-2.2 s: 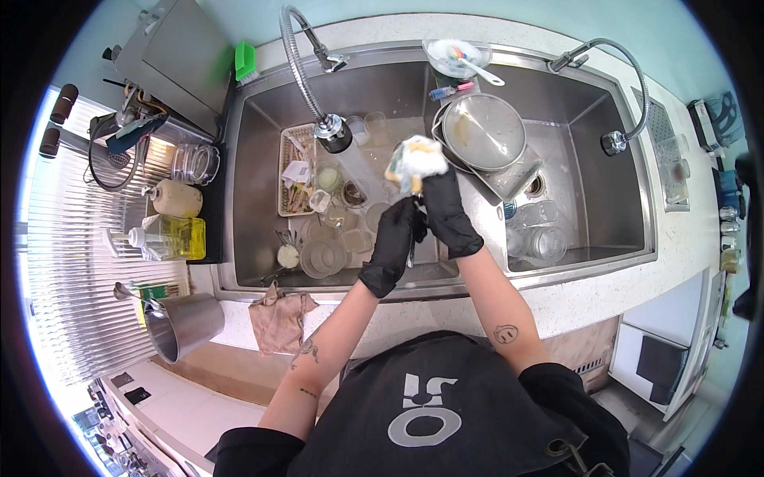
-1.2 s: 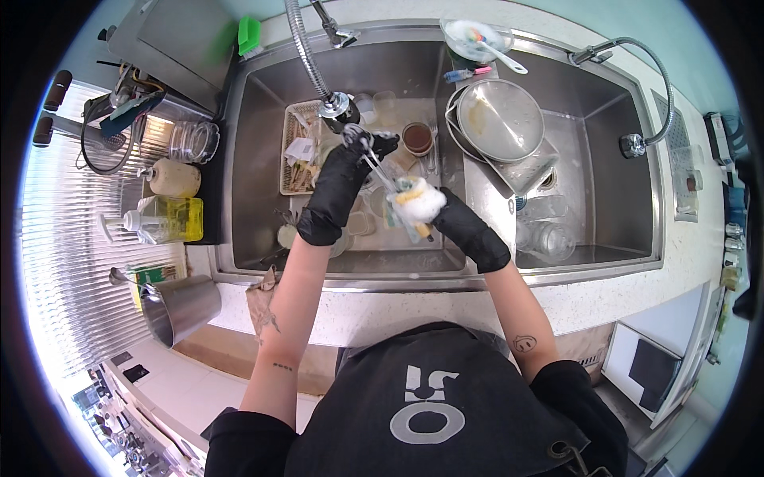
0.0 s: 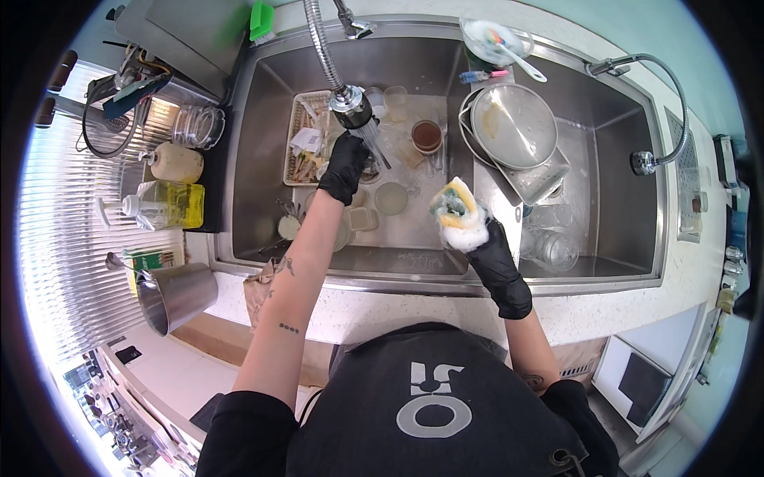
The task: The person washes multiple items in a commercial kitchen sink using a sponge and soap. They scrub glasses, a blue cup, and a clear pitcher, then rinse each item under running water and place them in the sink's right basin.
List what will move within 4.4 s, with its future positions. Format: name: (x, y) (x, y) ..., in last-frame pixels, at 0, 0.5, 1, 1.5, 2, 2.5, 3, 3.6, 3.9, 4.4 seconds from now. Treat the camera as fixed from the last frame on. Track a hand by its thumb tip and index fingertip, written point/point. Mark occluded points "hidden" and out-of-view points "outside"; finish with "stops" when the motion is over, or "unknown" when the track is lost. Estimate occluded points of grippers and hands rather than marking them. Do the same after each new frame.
soapy yellow-green sponge: (458, 212) (456, 221) (461, 219) (426, 222) (449, 219) (477, 228) (475, 201) (426, 234) (435, 221) (428, 220)
long metal spoons: (372, 143) (362, 149) (218, 215) (149, 283) hidden hidden hidden hidden hidden hidden
ribbed clear glass tumbler: (390, 198) (390, 198) (390, 198) (390, 198) (390, 198) (395, 202) (401, 205) (407, 233) (424, 217) (422, 208)
left hand: (362, 129)/(370, 120) (349, 133)/(354, 125) (190, 215)/(202, 197) (140, 295)/(142, 284) (273, 234)/(254, 207) (395, 219)/(401, 180) (387, 197)/(390, 182) (399, 206)/(415, 214) (412, 208)/(414, 196) (410, 188)/(423, 193)
right hand: (453, 236)/(456, 212) (450, 240)/(453, 219) (449, 230)/(445, 222) (423, 235)/(422, 230) (446, 232)/(449, 218) (469, 248)/(475, 223) (476, 214)/(477, 191) (430, 244)/(419, 234) (424, 232)/(418, 222) (425, 237)/(420, 216)

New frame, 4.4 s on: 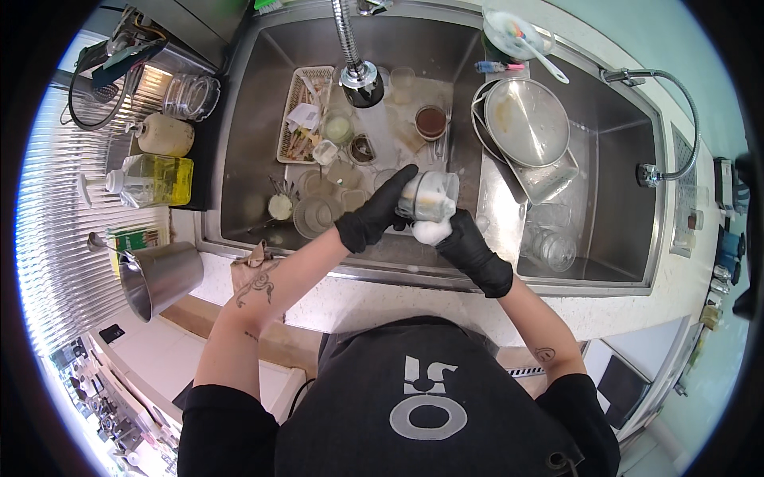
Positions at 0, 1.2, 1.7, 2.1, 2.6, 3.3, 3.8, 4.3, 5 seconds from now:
soapy yellow-green sponge: (432, 210) (449, 209) (490, 195) (508, 245) (628, 255) (546, 227) (557, 223) (485, 175) (438, 215)
ribbed clear glass tumbler: (426, 197) (448, 242) (463, 217) (506, 234) (626, 244) (540, 234) (535, 240) stops
ribbed clear glass tumbler: (386, 181) (386, 181) (386, 181) (386, 181) (386, 181) (389, 142) (381, 146) (403, 194) (424, 215)
left hand: (416, 175)/(428, 181) (448, 237)/(466, 214) (446, 177)/(456, 183) (478, 213)/(483, 185) (385, 205)/(388, 162) (397, 154)/(374, 132) (360, 138)/(370, 129) (374, 171)/(410, 179) (411, 199)/(420, 187)
right hand: (428, 227)/(425, 206) (455, 226)/(448, 205) (484, 201)/(481, 187) (524, 233)/(516, 222) (635, 254)/(633, 243) (546, 227)/(547, 227) (560, 229)/(557, 221) (494, 191)/(492, 165) (424, 225)/(418, 212)

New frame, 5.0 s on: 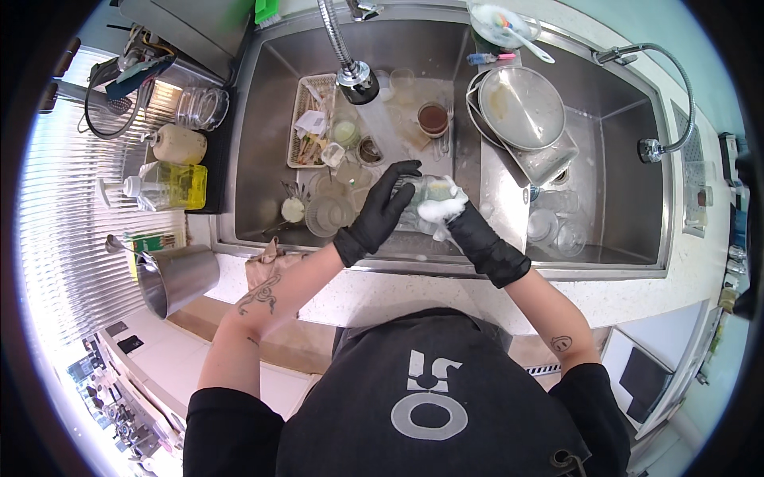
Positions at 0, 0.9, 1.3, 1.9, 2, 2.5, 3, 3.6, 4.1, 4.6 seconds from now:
soapy yellow-green sponge: (441, 203) (443, 195) (464, 182) (428, 220) (427, 221) (487, 170) (486, 171) (489, 209) (632, 233) (586, 233)
ribbed clear glass tumbler: (426, 202) (433, 184) (427, 202) (441, 245) (441, 245) (470, 198) (454, 191) (488, 197) (622, 230) (581, 234)
left hand: (412, 187)/(421, 177) (417, 156)/(429, 169) (424, 175)/(435, 180) (443, 214)/(459, 216) (442, 224)/(461, 224) (453, 192)/(455, 164) (436, 160)/(447, 158) (473, 182)/(481, 159) (379, 124)/(392, 121) (369, 177)/(366, 166)
right hand: (427, 212)/(421, 201) (432, 206)/(428, 190) (475, 216)/(468, 191) (443, 252)/(419, 224) (441, 245)/(413, 229) (479, 173)/(472, 160) (474, 176)/(470, 163) (491, 199)/(488, 184) (636, 236)/(634, 223) (588, 225)/(588, 226)

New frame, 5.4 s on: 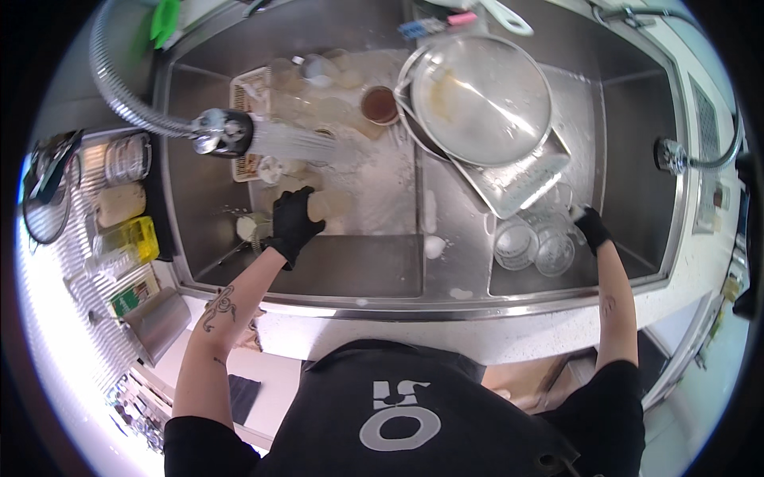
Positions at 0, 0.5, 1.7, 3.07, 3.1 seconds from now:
soapy yellow-green sponge: (577, 215) (642, 148) outside (364, 276) (365, 277)
tall clear square container: (322, 205) (322, 129) (364, 211) (391, 232) (390, 235)
left hand: (322, 220)/(314, 188) (304, 144)/(292, 121) (319, 191)/(338, 174) (334, 215)/(354, 208) (331, 216)/(350, 208)
right hand: (573, 218)/(573, 209) (655, 179)/(652, 143) outside (365, 299)/(360, 278) (365, 296)/(362, 277)

